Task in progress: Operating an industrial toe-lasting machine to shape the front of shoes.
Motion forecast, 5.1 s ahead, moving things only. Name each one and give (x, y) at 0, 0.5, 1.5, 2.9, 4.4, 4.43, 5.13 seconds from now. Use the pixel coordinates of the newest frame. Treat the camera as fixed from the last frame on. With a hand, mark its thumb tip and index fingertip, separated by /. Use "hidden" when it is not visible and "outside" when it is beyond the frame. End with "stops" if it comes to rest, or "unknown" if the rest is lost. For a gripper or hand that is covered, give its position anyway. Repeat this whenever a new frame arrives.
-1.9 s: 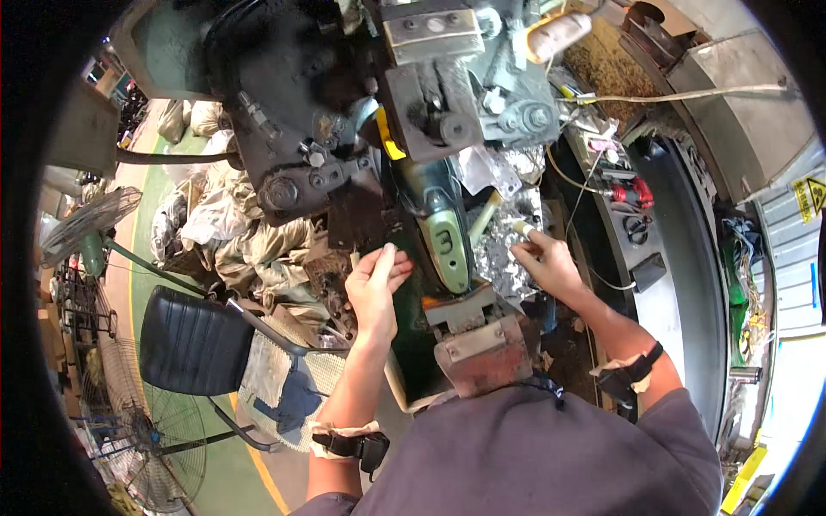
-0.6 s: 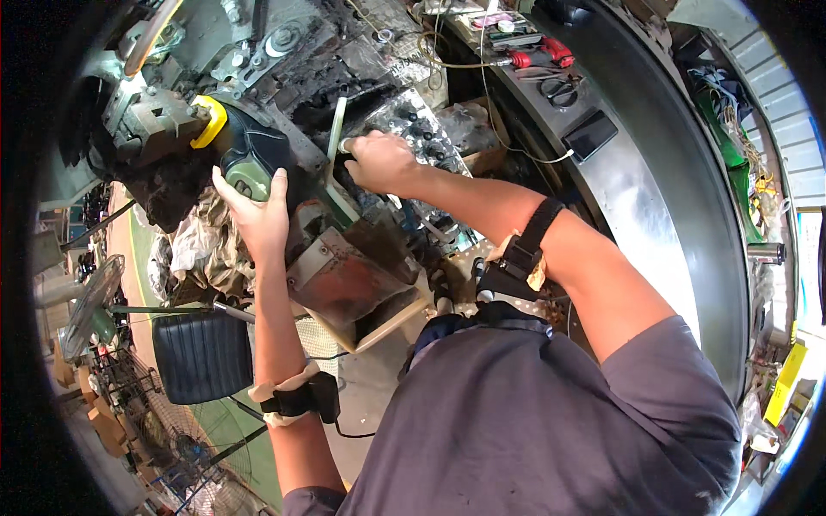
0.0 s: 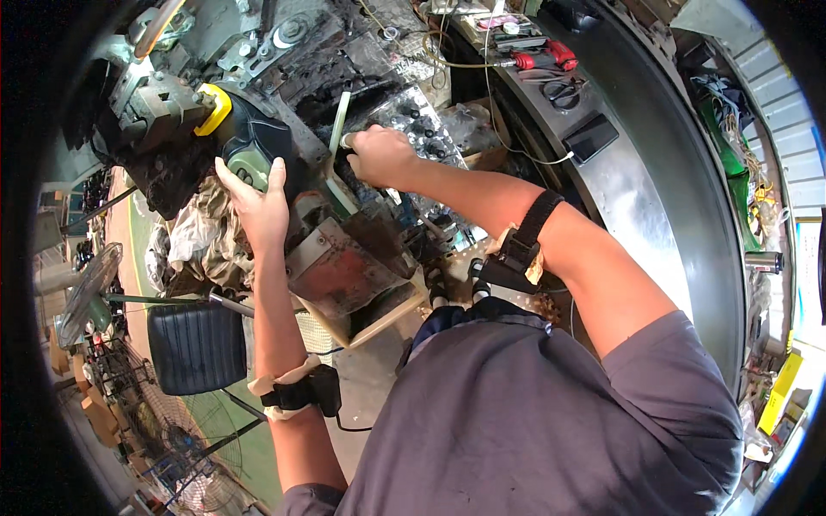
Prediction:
black shoe on green last: (252, 144) (252, 141) (271, 131) (707, 348) hidden hidden hidden
left hand: (280, 159)/(218, 158) (281, 159)/(218, 158) (233, 201)/(225, 198) (495, 242)/(489, 233) (548, 214)/(536, 206) (548, 213)/(537, 205) (613, 90)/(602, 68)
right hand: (354, 159)/(356, 151) (355, 155)/(359, 146) (272, 196)/(281, 103) (701, 386)/(715, 375) (673, 311)/(688, 306) (673, 311)/(688, 307) (655, 246)/(669, 232)

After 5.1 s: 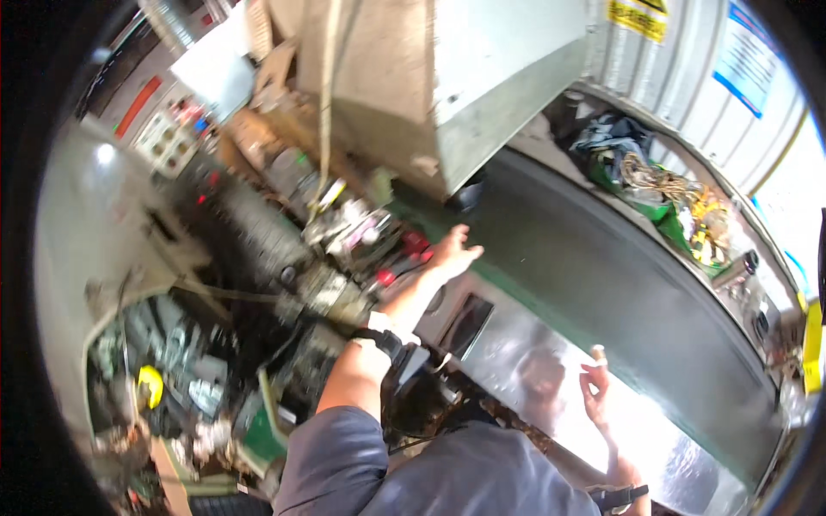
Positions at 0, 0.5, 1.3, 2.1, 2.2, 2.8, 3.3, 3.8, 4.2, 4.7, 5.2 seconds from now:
black leather shoe upper: (466, 193) (550, 262) (617, 365) (564, 387) (565, 376) (563, 408) (500, 428) (246, 440) (214, 414) (213, 404) (221, 404)
green shoe last marked 3: (379, 186) (437, 208) (548, 256) (576, 426) (575, 419) (570, 443) (499, 495) (253, 515) (219, 470) (214, 455) (227, 454)
left hand: (478, 252)/(463, 228) (495, 193)/(494, 185) (499, 281)/(521, 266) (563, 340)/(559, 346) (560, 328)/(551, 332) (565, 367)/(545, 347) (502, 375)/(490, 362) (202, 422)/(215, 416) (218, 441)/(224, 433) (219, 427)/(227, 420) (229, 422)/(237, 413)
right hand: (581, 379)/(594, 355) (577, 314)/(583, 320) (621, 413)/(615, 401) (541, 453)/(545, 440) (540, 440)/(552, 427) (536, 457)/(570, 431) (542, 416)/(538, 402) (270, 437)/(277, 433) (235, 412)/(240, 395) (235, 401)/(243, 386) (232, 398)/(249, 376)

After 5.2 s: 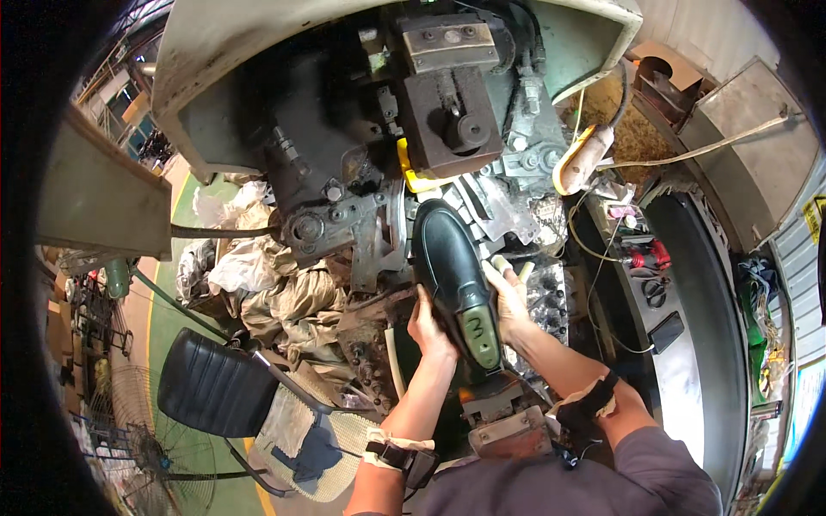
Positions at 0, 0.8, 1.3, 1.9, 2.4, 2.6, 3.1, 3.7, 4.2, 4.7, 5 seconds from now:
black leather shoe upper: (449, 262) (444, 273) (444, 273) (444, 273) (444, 273) (444, 273) (444, 273) (444, 273) (444, 273) (454, 271) (426, 287)
green shoe last marked 3: (479, 335) (479, 331) (479, 331) (479, 331) (479, 331) (479, 331) (479, 331) (479, 331) (479, 331) (467, 316) (426, 328)
left hand: (420, 287)/(436, 283) (352, 392)/(360, 391) (388, 384)/(369, 373) (381, 398)/(367, 385) (386, 381)/(373, 367) (386, 382)/(373, 368) (389, 383)/(376, 369) (379, 384)/(368, 368) (432, 376)/(393, 350) (489, 327)/(416, 285) (467, 347)/(418, 297)
right hand: (485, 265)/(492, 254) (646, 348)/(642, 348) (668, 409)/(686, 401) (667, 416)/(682, 403) (674, 408)/(689, 396) (671, 409)/(685, 396) (667, 408)/(681, 396) (664, 405)/(680, 393) (661, 405)/(673, 394) (645, 425)/(665, 411) (671, 409)/(683, 401)

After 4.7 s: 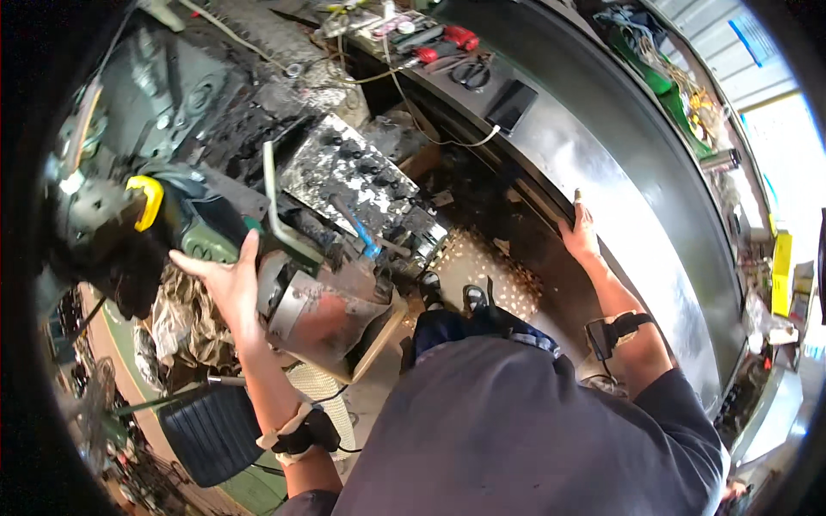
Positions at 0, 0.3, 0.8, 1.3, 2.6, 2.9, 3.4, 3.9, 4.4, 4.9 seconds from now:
black leather shoe upper: (200, 213) (181, 247) (528, 197) (713, 252) (719, 279) stops
green shoe last marked 3: (209, 245) (173, 285) (540, 202) (712, 249) (720, 294) stops
black leather shoe upper: hidden hidden outside outside (543, 11) (592, 62) (642, 158) (649, 185) (607, 173) (602, 194)
green shoe last marked 4: hidden hidden outside outside hidden hidden (495, 19) (621, 145) (620, 201) (610, 228)
left hand: (247, 234)/(173, 252) (227, 270)/(184, 258) (459, 196)/(486, 193) (504, 202)/(491, 200) (525, 26)/(521, 25) (451, 12)/(444, 0) (471, 42)/(473, 19) (587, 198)/(607, 206) (591, 147)/(587, 154) (574, 155)/(562, 159)
right hand: (559, 221)/(574, 195) (572, 191)/(587, 176) (612, 165)/(596, 148) (711, 256)/(720, 265) (596, 124)/(607, 128) (595, 97)/(596, 107) (646, 203)/(639, 202) (656, 234)/(647, 221) (589, 254)/(597, 230) (580, 252)/(606, 231)

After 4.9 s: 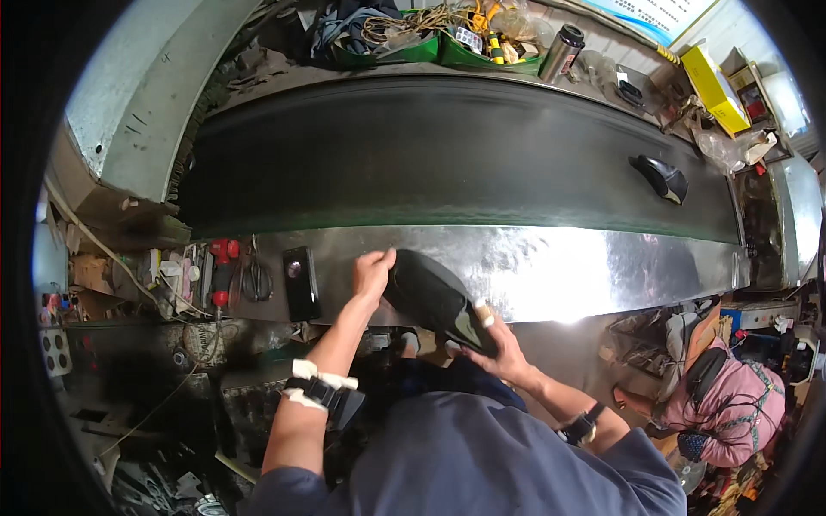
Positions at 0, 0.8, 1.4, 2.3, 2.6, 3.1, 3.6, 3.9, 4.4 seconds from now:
black leather shoe upper: (432, 297) (380, 384) outside outside outside outside outside (224, 515) (219, 511)
green shoe last marked 4: (467, 325) (439, 416) outside outside outside (269, 513) outside (268, 504) (258, 512)
left hand: (394, 246)/(390, 253) (345, 310)/(336, 311) outside outside/(235, 511) (243, 511)/(238, 498) (243, 515)/(240, 501) outside/(235, 505) outside/(243, 494) outside
right hand: (464, 349)/(477, 305) (415, 332)/(414, 303) (247, 502)/(242, 496) (223, 490)/(220, 481) (222, 489)/(215, 478) (222, 480)/(226, 478) (230, 486)/(246, 501) (230, 476)/(245, 487) (266, 481)/(253, 468)

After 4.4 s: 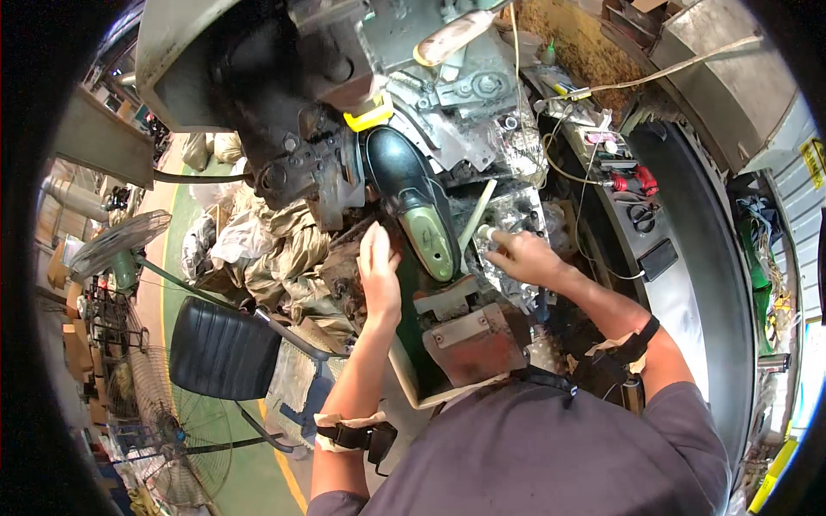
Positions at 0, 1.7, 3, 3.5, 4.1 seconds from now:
black leather shoe upper: (403, 177) (406, 195) (415, 200) (408, 199) (420, 252)
green shoe last marked 4: (430, 241) (409, 233) (420, 250) (423, 253) (484, 285)
left hand: (386, 232)/(380, 222) (441, 235)/(380, 211) (451, 245)/(388, 215) (402, 233)/(382, 219) (360, 216)/(384, 209)
right hand: (492, 254)/(492, 234) (485, 255)/(487, 251) (490, 263)/(496, 260) (440, 264)/(459, 210) (497, 316)/(489, 227)

